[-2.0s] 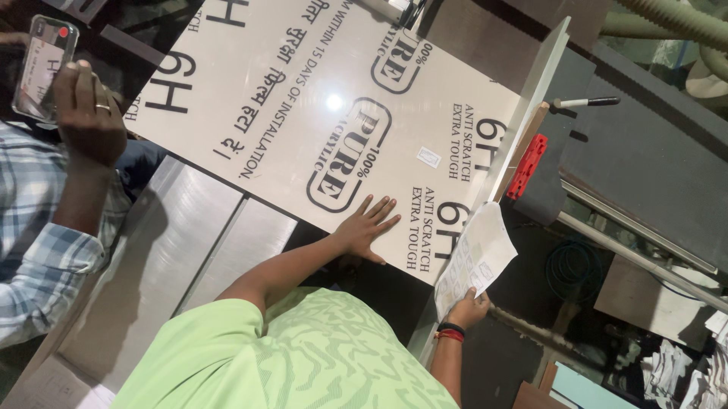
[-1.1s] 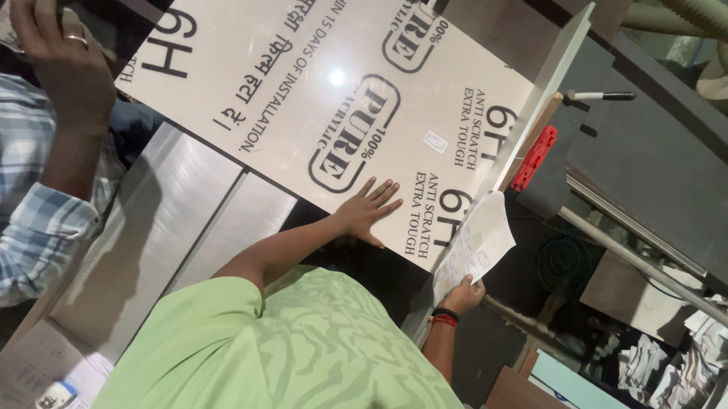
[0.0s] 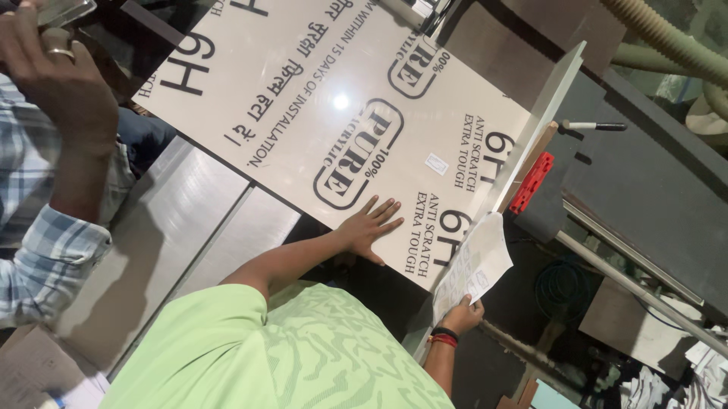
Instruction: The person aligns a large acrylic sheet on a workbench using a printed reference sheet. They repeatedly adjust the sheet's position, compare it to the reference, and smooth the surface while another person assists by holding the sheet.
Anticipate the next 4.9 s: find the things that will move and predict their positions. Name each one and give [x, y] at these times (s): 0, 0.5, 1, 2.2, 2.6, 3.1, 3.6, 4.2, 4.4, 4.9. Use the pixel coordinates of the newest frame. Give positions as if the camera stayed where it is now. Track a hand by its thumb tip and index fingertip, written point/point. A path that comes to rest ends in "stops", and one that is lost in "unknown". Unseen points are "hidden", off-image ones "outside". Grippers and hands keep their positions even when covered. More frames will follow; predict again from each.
large acrylic sheet with printed film: [332, 108] [337, 112] [337, 114] [337, 121] [339, 119] [338, 113] [338, 115] [332, 102] [335, 102] [323, 154]

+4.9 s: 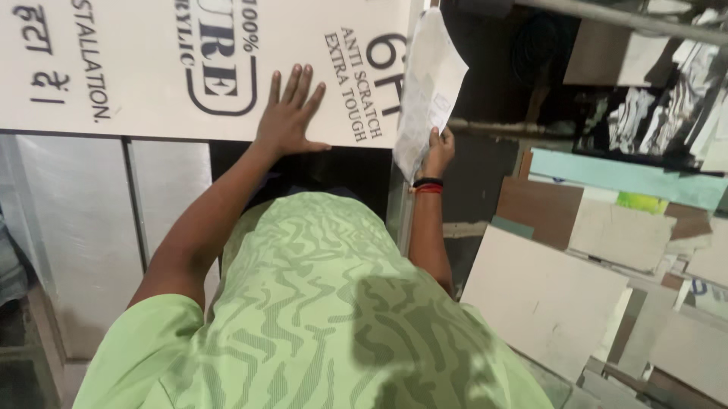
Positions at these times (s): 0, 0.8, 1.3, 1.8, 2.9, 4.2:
large acrylic sheet with printed film: [171, 40] [192, 94] [161, 26] [155, 10] outside [188, 75]
white printed label sheets: [430, 93] [495, 147] [403, 103] [404, 102] [419, 104] [419, 183]
right hand: [436, 115]/[440, 110] [451, 139]/[435, 135] [426, 135]/[425, 131] [425, 133]/[424, 129] [434, 127]/[435, 117] [399, 168]/[416, 178]

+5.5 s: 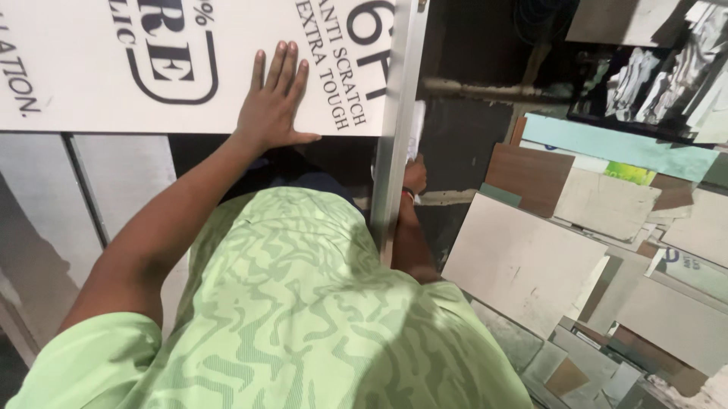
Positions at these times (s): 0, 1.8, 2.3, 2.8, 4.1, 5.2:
white printed label sheets: [416, 131] [401, 193] [406, 188] [412, 183] [329, 92] [261, 100]
right hand: [396, 147]/[410, 152] [379, 212]/[390, 204] [394, 187]/[405, 181] [401, 183]/[412, 178] [389, 112]/[389, 93] [325, 105]/[333, 55]

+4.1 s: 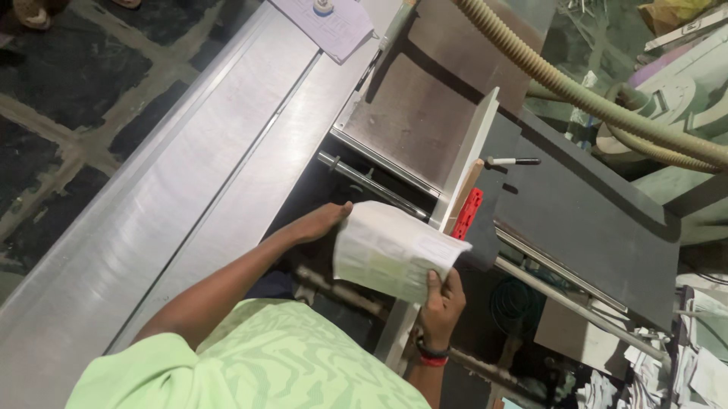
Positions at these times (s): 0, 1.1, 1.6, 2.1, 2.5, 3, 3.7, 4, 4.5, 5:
white printed label sheets: [392, 252] [358, 233] [349, 237] [344, 248] [338, 266] [315, 293] [246, 393] [262, 396] [301, 405] [287, 367]
aluminium saw fence with red block and lever: [449, 202] [449, 202] [449, 202] [449, 202] [426, 266] [422, 288] [408, 322] [401, 331] outside [361, 327]
left hand: [354, 205]/[344, 224] [332, 215]/[324, 170] [317, 214]/[315, 199] [314, 215]/[310, 190] [307, 237]/[306, 224] [274, 263]/[277, 234] [181, 358]/[189, 325] [203, 359]/[208, 332] [241, 381]/[242, 339] [261, 385]/[273, 360]
right hand: [434, 271]/[435, 261] [396, 250]/[408, 228] [402, 251]/[418, 218] [394, 269]/[409, 227] [402, 295]/[421, 274] [378, 356]/[413, 345] [380, 344]/[411, 330] [379, 342]/[411, 330] [367, 345]/[398, 331] [412, 373]/[404, 359]

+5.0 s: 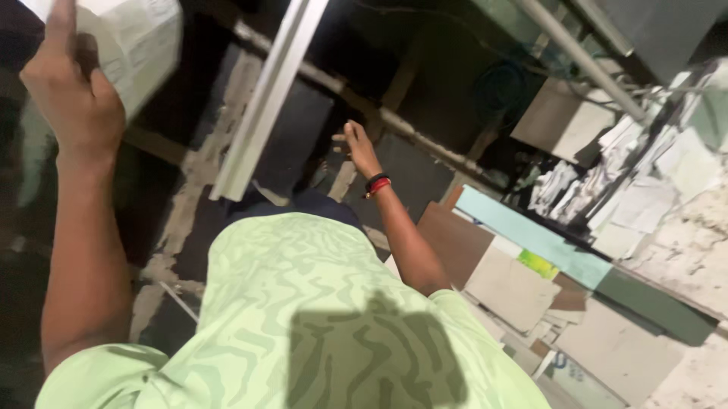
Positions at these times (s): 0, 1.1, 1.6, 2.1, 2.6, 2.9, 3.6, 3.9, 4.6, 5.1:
white printed label sheets: [125, 45] outside outside outside outside outside outside outside outside outside
aluminium saw fence with red block and lever: [284, 62] outside [390, 10] outside outside outside outside outside outside outside
left hand: [86, 63]/[89, 24] outside outside outside outside outside [366, 4]/outside outside outside outside
right hand: [346, 118]/[345, 112] [432, 21]/[421, 26] [411, 75]/[400, 77] [426, 56]/[411, 58] [485, 28]/[487, 24] outside outside outside outside outside

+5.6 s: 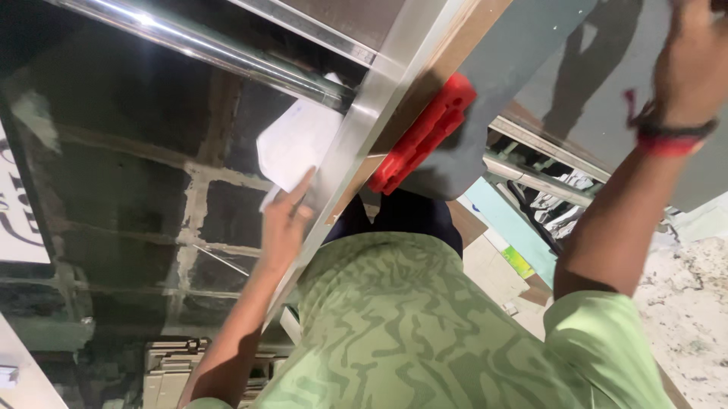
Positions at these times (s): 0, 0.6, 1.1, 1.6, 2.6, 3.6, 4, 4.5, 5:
white printed label sheets: [296, 142] [302, 134] [287, 131] [286, 132] [295, 125] [288, 118] [295, 204] [286, 209] [284, 209]
left hand: [320, 201]/[307, 167] [302, 159]/[305, 144] [284, 164]/[292, 153] [279, 155]/[287, 141] [295, 152]/[304, 139] [288, 161]/[298, 146] [283, 224]/[289, 219] [282, 233]/[286, 227] [280, 237]/[282, 233]
right hand: [686, 11]/outside [468, 176]/[451, 172] [440, 117]/[421, 107] [418, 132]/[401, 131] [431, 117]/[417, 112] [430, 118]/[418, 116] [429, 111]/[419, 107] [439, 103]/[431, 99] [442, 105]/[435, 101]

